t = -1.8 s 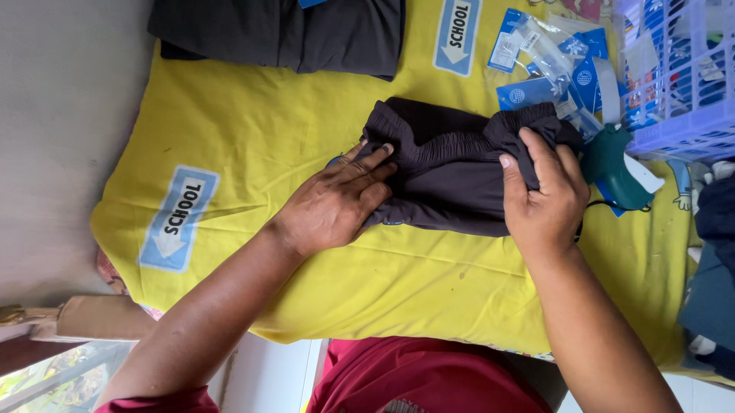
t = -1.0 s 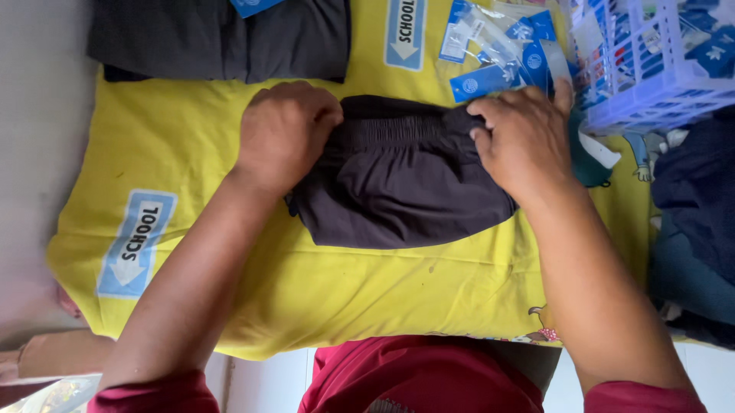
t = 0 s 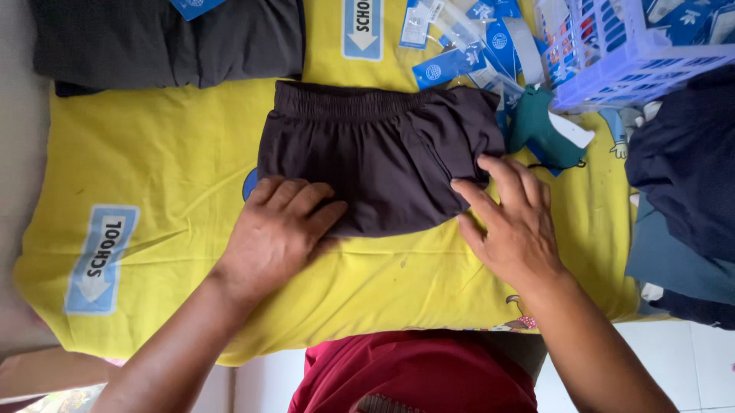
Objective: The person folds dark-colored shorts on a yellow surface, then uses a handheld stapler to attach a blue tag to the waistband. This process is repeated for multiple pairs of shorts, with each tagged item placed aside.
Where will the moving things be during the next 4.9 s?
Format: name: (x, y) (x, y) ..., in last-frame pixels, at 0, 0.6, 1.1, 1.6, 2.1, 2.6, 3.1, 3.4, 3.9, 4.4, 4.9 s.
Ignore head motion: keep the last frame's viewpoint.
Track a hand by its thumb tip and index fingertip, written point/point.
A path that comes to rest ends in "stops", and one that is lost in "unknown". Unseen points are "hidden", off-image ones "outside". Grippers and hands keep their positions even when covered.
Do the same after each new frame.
dark purple shorts: (377, 158) (366, 122) outside (361, 140) (367, 158) (368, 147) (360, 141) (358, 138) (352, 135) (350, 136) (347, 137)
left hand: (343, 235)/(336, 210) (281, 80)/(292, 84) outside (247, 182)/(282, 168) (305, 108)/(278, 57) (287, 66)/(268, 22) (368, 191)/(342, 101) (360, 189)/(332, 103) (409, 172)/(388, 169) (389, 169)/(383, 170) (402, 184)/(384, 171)
right hand: (464, 211)/(454, 182) (431, 100)/(434, 77) outside (419, 213)/(416, 212) (439, 142)/(447, 95) (434, 76)/(443, 55) (417, 115)/(426, 65) (406, 154)/(407, 103) (402, 168)/(410, 164) (405, 171)/(409, 162) (405, 160)/(403, 152)

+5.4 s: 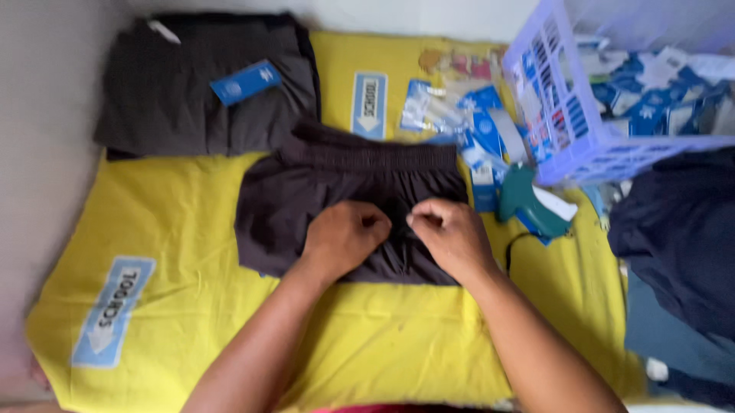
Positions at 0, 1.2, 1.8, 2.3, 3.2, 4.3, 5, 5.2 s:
blue hang tag: (444, 145) (444, 145) (444, 145) (450, 137) (468, 131) (407, 230) (417, 195) (419, 190)
left hand: (387, 223)/(387, 226) (382, 219)/(388, 222) (386, 223)/(388, 221) (378, 224)/(385, 220) (382, 212)/(385, 211) (386, 216)/(389, 209) (377, 214)/(381, 208) (379, 213)/(381, 208)
right hand: (411, 220)/(410, 214) (412, 226)/(411, 222) (468, 157)/(463, 148) (462, 151)/(462, 123) (495, 135)/(494, 125) (400, 221)/(402, 190) (432, 185)/(437, 183) (433, 184)/(439, 185)

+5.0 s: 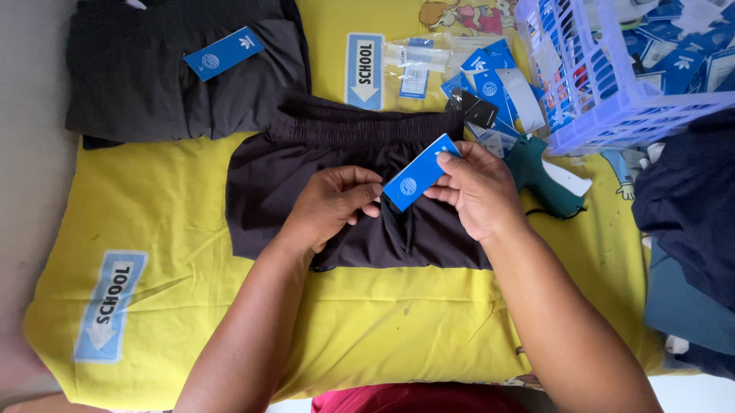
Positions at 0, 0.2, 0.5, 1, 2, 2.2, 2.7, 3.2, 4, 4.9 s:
teal tagging gun: (544, 178) (544, 178) (544, 178) (544, 178) (504, 207) (430, 231) (409, 220) (408, 218) (413, 217) (421, 219)
left hand: (377, 192)/(382, 184) (379, 190)/(381, 184) (380, 189)/(381, 183) (390, 202)/(387, 186) (385, 195)/(386, 187) (388, 198)/(388, 182) (389, 201)/(392, 184) (387, 200)/(392, 184) (387, 190)/(369, 145) (401, 207)/(385, 138)
right hand: (437, 156)/(442, 154) (438, 156)/(445, 157) (436, 161)/(451, 158) (418, 171)/(432, 169) (516, 217)/(514, 175) (444, 217)/(437, 203) (433, 210)/(422, 198) (429, 207)/(426, 195) (416, 205)/(426, 192) (416, 205)/(426, 199)

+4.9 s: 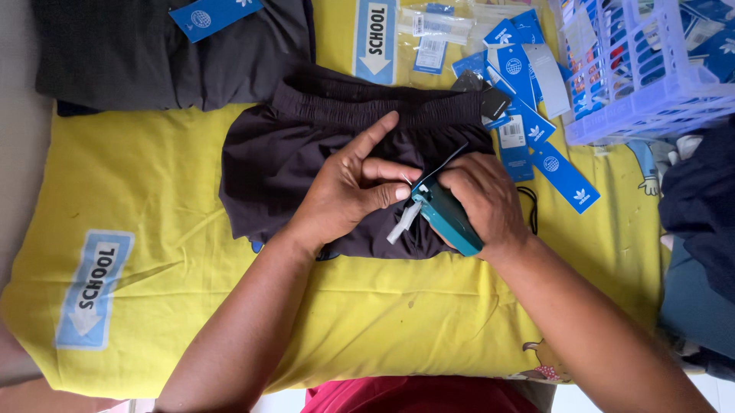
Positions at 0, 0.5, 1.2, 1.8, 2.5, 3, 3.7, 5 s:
blue hang tag: (440, 168) (439, 168) (449, 150) (446, 143) (425, 146) (426, 146) (432, 143) (438, 138)
teal tagging gun: (448, 219) (446, 219) (444, 204) (459, 187) (448, 186) (445, 188) (456, 182) (453, 189)
left hand: (412, 195)/(397, 116) (410, 194)/(400, 122) (415, 187)/(408, 176) (423, 211)/(390, 203) (415, 201)/(412, 198) (408, 195)/(406, 201) (395, 184)/(379, 161) (408, 179)/(371, 136)
right hand: (428, 193)/(439, 186) (426, 199)/(443, 191) (439, 184)/(442, 168) (438, 185)/(453, 159) (440, 193)/(433, 175) (445, 196)/(441, 185) (441, 198)/(426, 198) (427, 206)/(424, 181)

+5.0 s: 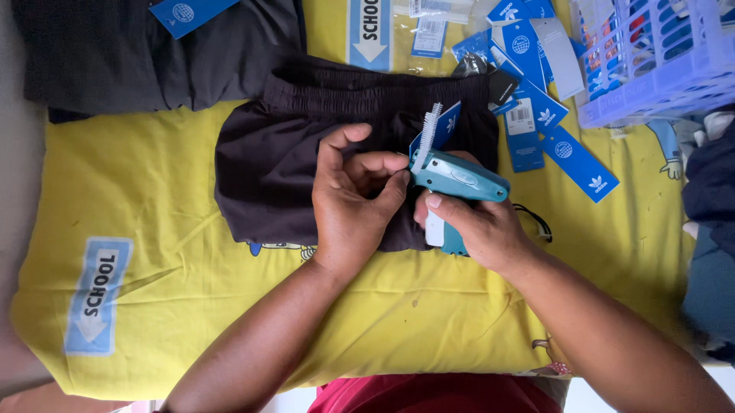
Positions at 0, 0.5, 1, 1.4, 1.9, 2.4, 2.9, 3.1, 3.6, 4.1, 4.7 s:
blue hang tag: (438, 130) (436, 130) (436, 128) (427, 142) (421, 144) (418, 136) (418, 134) (420, 133) (420, 137) (421, 137) (413, 121)
teal tagging gun: (455, 184) (455, 183) (460, 178) (437, 209) (430, 201) (428, 201) (434, 195) (439, 193) (436, 196) (438, 195) (448, 184)
left hand: (407, 175)/(366, 131) (410, 175)/(368, 128) (416, 183)/(402, 175) (400, 165)/(379, 169) (389, 154)/(384, 151) (385, 154)/(382, 148) (379, 167)/(362, 106) (383, 187)/(368, 99) (387, 160)/(363, 97) (384, 162)/(342, 92) (374, 196)/(372, 158)
right hand: (428, 202)/(424, 175) (428, 201)/(421, 172) (448, 186)/(439, 165) (414, 219)/(418, 185) (414, 214)/(416, 186) (412, 216)/(412, 191) (419, 210)/(415, 190) (424, 207)/(417, 183) (422, 211)/(416, 184) (422, 209)/(417, 185) (433, 196)/(429, 172)

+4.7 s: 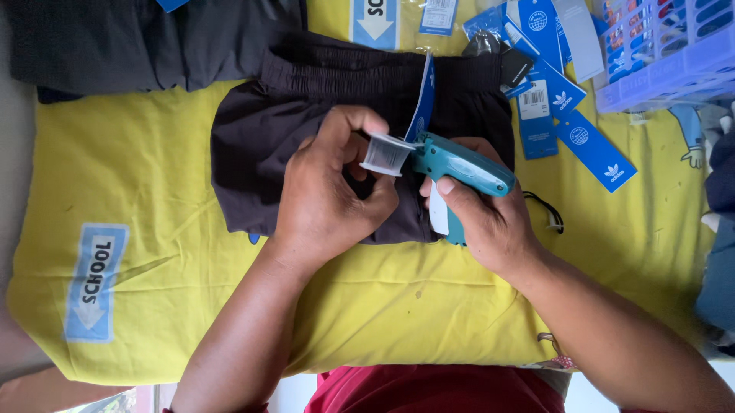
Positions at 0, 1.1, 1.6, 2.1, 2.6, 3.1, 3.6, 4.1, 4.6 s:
blue hang tag: (423, 101) (432, 113) (436, 108) (426, 107) (433, 111) (443, 105) (456, 117) (453, 128) (456, 126)
teal tagging gun: (459, 170) (451, 194) (448, 201) (449, 206) (455, 193) (462, 193) (460, 208) stops
left hand: (380, 181)/(379, 140) (399, 151)/(401, 144) (401, 153)/(404, 150) (415, 184)/(391, 98) (389, 167)/(371, 121) (392, 163)/(389, 151) (434, 186)/(410, 145) (421, 171)/(402, 184) (426, 173)/(419, 180)
right hand: (442, 182)/(438, 156) (452, 189)/(442, 142) (439, 172)/(424, 137) (422, 154)/(410, 153) (443, 142)/(438, 145) (452, 155)/(449, 146) (443, 218)/(436, 172) (440, 227)/(423, 188) (444, 225)/(431, 190)

